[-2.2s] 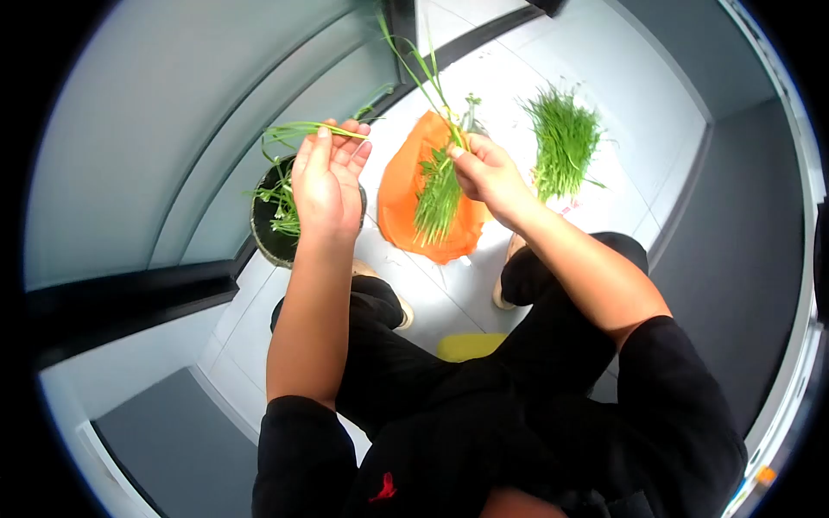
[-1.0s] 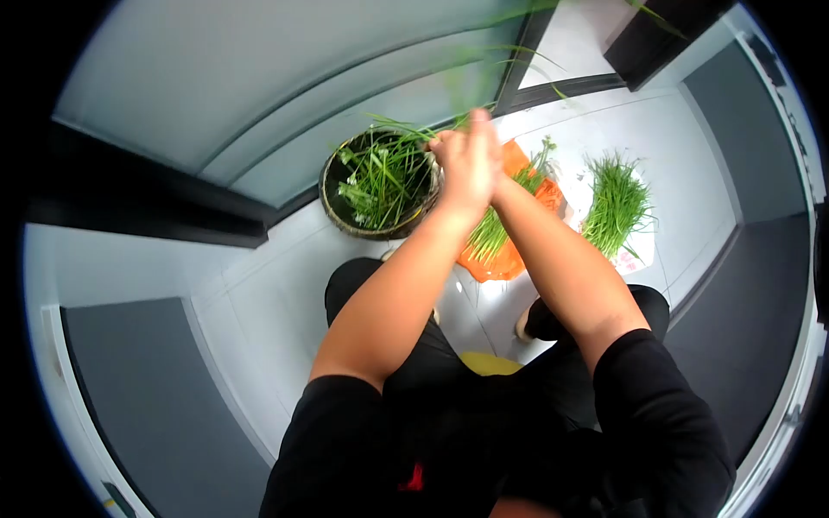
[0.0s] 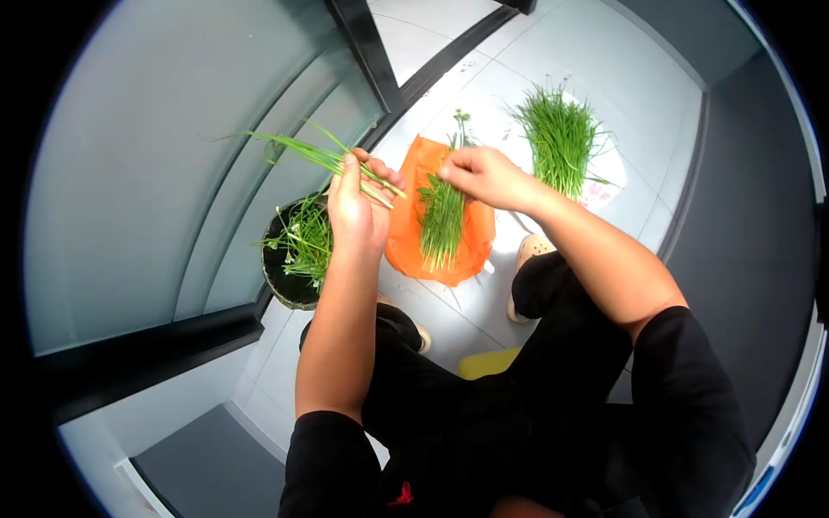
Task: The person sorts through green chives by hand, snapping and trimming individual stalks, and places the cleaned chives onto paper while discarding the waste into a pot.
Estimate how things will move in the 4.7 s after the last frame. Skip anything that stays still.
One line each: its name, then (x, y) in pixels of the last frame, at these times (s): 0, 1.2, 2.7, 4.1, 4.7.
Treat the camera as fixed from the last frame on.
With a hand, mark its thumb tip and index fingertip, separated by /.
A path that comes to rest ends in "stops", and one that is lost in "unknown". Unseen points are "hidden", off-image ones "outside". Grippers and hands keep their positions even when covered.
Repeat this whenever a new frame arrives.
small bunch of green chives: (334, 163) (555, 140) hidden hidden hidden
long leafy chive stalks: hidden hidden (458, 204) (402, 166) (378, 181)
left hand: (347, 156)/(365, 155) (400, 224)/(403, 229) (428, 243)/(431, 245) (351, 225)/(365, 237) (389, 196)/(407, 193)
right hand: (446, 182)/(455, 193) (553, 132)/(557, 135) (466, 233)/(463, 239) (415, 234)/(426, 251) (414, 270)/(421, 271)

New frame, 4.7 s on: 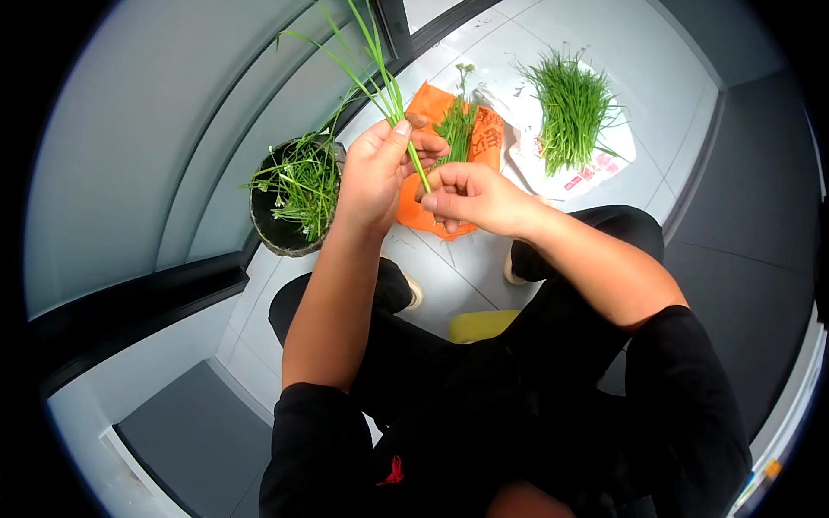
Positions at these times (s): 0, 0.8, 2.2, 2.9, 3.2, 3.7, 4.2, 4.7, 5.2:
long leafy chive stalks: (392, 106) (377, 104) (340, 103) (330, 89) (351, 72) (575, 31) (573, 124) hidden hidden
leafy chive stalk with white base: hidden hidden hidden hidden hidden hidden hidden (575, 51) (459, 82)
left hand: (404, 123)/(423, 124) (390, 123)/(413, 115) (366, 111)/(381, 105) (348, 115)/(373, 107) (382, 100)/(402, 98) outside (456, 111)/(460, 123) (569, 74)/(585, 86) (462, 139)/(477, 153)
right hand: (425, 208)/(432, 210) (435, 176)/(441, 199) (419, 209)/(430, 222) (332, 174)/(337, 182) (417, 124)/(406, 153) (596, 101)/(590, 98) (564, 160)/(560, 161) (597, 107)/(586, 116) (469, 44)/(469, 57)

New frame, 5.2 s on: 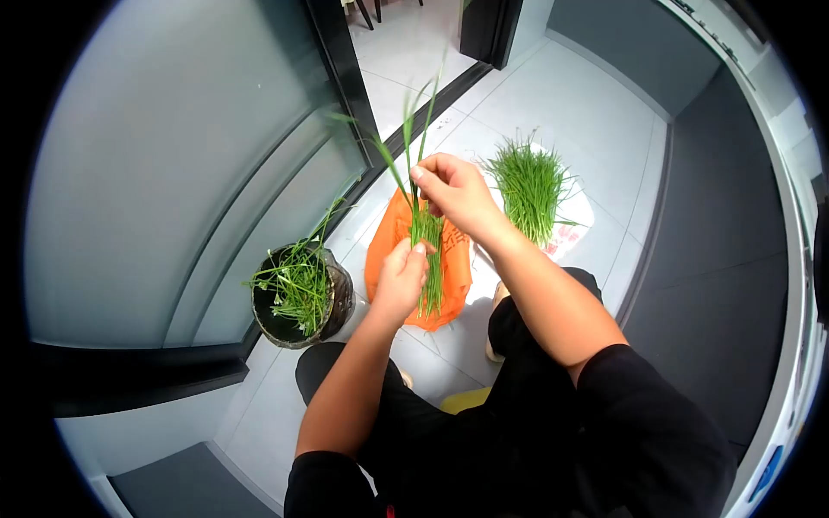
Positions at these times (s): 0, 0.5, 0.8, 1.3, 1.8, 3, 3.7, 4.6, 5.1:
leafy chive stalk with white base: (413, 201) (395, 210) (376, 228) (325, 232) (304, 238) (521, 130) hidden hidden hidden
long chive flower stem: hidden (452, 119) (463, 148) (493, 146) (297, 208) hidden hidden hidden hidden
thin green chive strand: hidden hidden hidden hidden hidden hidden (476, 189) (326, 260) (347, 204)
left hand: (421, 244)/(433, 253) (398, 243)/(409, 252) (379, 230)/(392, 233) (322, 229)/(336, 225) (316, 256)/(325, 244) (533, 134)/(537, 133) (412, 185)/(410, 159) (262, 221)/(287, 228) (332, 220)/(338, 236)
right hand: (415, 172)/(418, 180) (426, 179)/(420, 187) (446, 168)/(438, 174) (503, 134)/(494, 139) (291, 255)/(296, 250) (540, 166)/(532, 161) (530, 206)/(525, 205) (379, 259)/(382, 262) (412, 185)/(412, 186)

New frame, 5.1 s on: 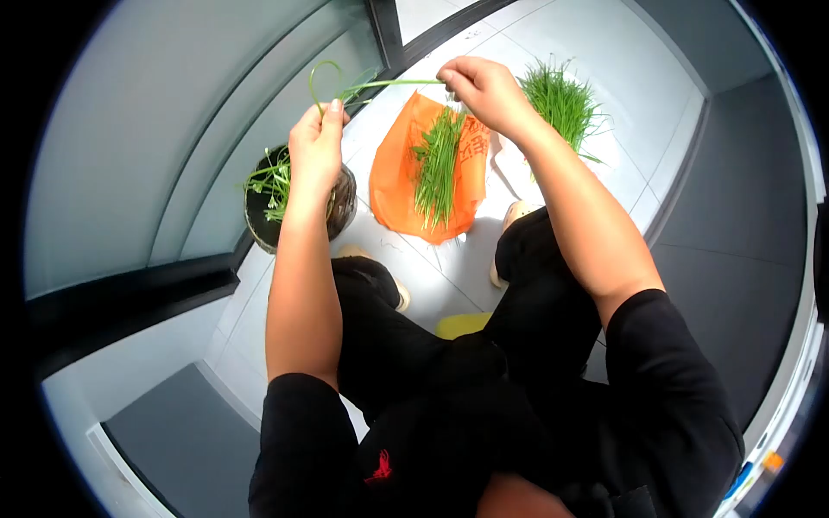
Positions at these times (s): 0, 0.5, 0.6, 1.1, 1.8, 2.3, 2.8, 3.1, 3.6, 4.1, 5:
thin green chive strand: (363, 85) (367, 123) (349, 121) (384, 151) (345, 154) (306, 174) hidden hidden hidden hidden hidden
flat-leaved chive stalk: hidden hidden hidden hidden hidden hidden hidden hidden (442, 175) (457, 113) (486, 108)
left hand: (342, 102)/(347, 123) (355, 113)/(381, 116) (325, 105)/(350, 111) (389, 136)/(396, 167) (334, 166)/(321, 167) (272, 213)/(262, 201) (327, 148)/(324, 156) (384, 159)/(386, 151) (380, 141)/(381, 133) (432, 174)/(432, 180) (450, 152)/(447, 151)
right hand: (444, 72)/(443, 75) (374, 123)/(366, 132) (384, 113)/(379, 105) (390, 127)/(361, 112) (352, 131)/(345, 147) (303, 169)/(315, 173) (444, 168)/(443, 177) (420, 213)/(429, 221) (436, 203)/(432, 210) (465, 161)/(455, 166) (472, 118)/(487, 129)

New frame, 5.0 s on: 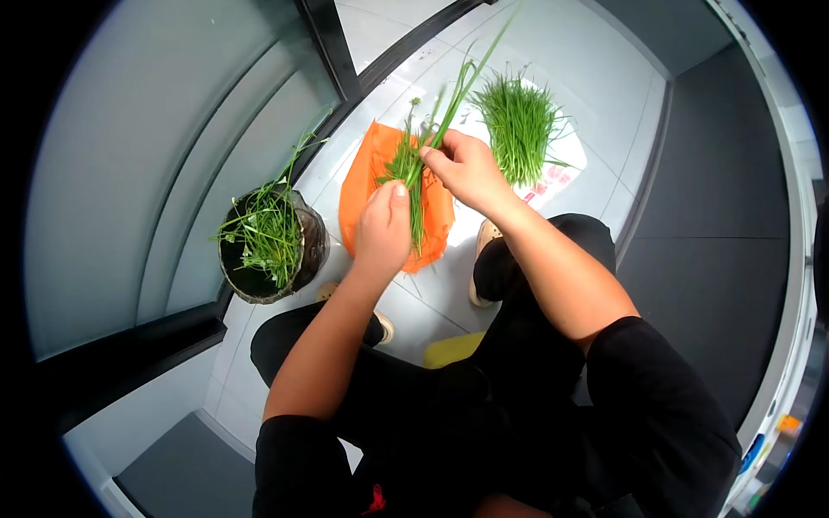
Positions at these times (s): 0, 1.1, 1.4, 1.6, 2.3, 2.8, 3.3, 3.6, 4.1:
flat-leaved chive stalk: (435, 140) (386, 147) (397, 146) (349, 139) (332, 139) (396, 158) (344, 161) (190, 198) (220, 191)
chive stem with white blossom: hidden (446, 99) (482, 111) (450, 153) (300, 112) (471, 116) (354, 141) (214, 176) hidden
left hand: (404, 191)/(402, 190) (387, 173)/(395, 176) (396, 186)/(403, 189) (359, 173)/(370, 173) (343, 160)/(360, 185) (414, 191)/(401, 189) (363, 169)/(378, 177) (226, 191)/(214, 206) (221, 212)/(238, 228)
right hand: (422, 153)/(440, 161) (418, 159)/(423, 173) (471, 113)/(460, 124) (451, 141)/(455, 154) (392, 232)/(399, 235) (441, 136)/(440, 153) (383, 227)/(390, 227) (390, 235)/(395, 232) (385, 227)/(390, 225)

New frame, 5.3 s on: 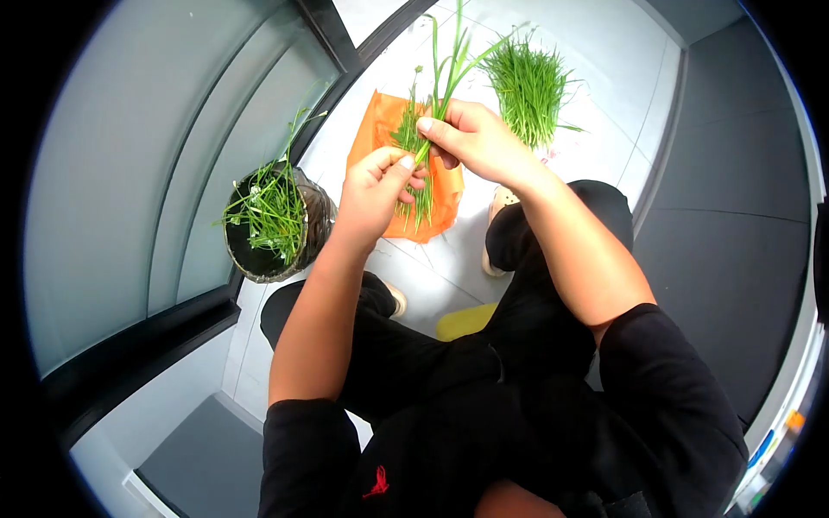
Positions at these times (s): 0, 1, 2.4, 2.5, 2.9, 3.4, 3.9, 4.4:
flat-leaved chive stalk: (440, 106) (435, 108) (534, 91) (533, 101) hidden hidden hidden hidden
handful of untrimmed chives: hidden hidden hidden hidden hidden hidden (413, 177) (401, 136)
left hand: (410, 158)/(420, 167) (398, 162)/(408, 172) (307, 148)/(300, 171) (272, 152)/(264, 180) (249, 225)/(237, 220) (258, 202)/(251, 181) (261, 186)/(257, 172) (341, 194)/(338, 205)
right hand: (422, 120)/(431, 139) (417, 147)/(416, 141) (536, 96)/(539, 102) (539, 120)/(551, 116) (493, 94)/(502, 95) (418, 225)/(430, 232) (408, 207)/(408, 218) (407, 170)/(403, 181)

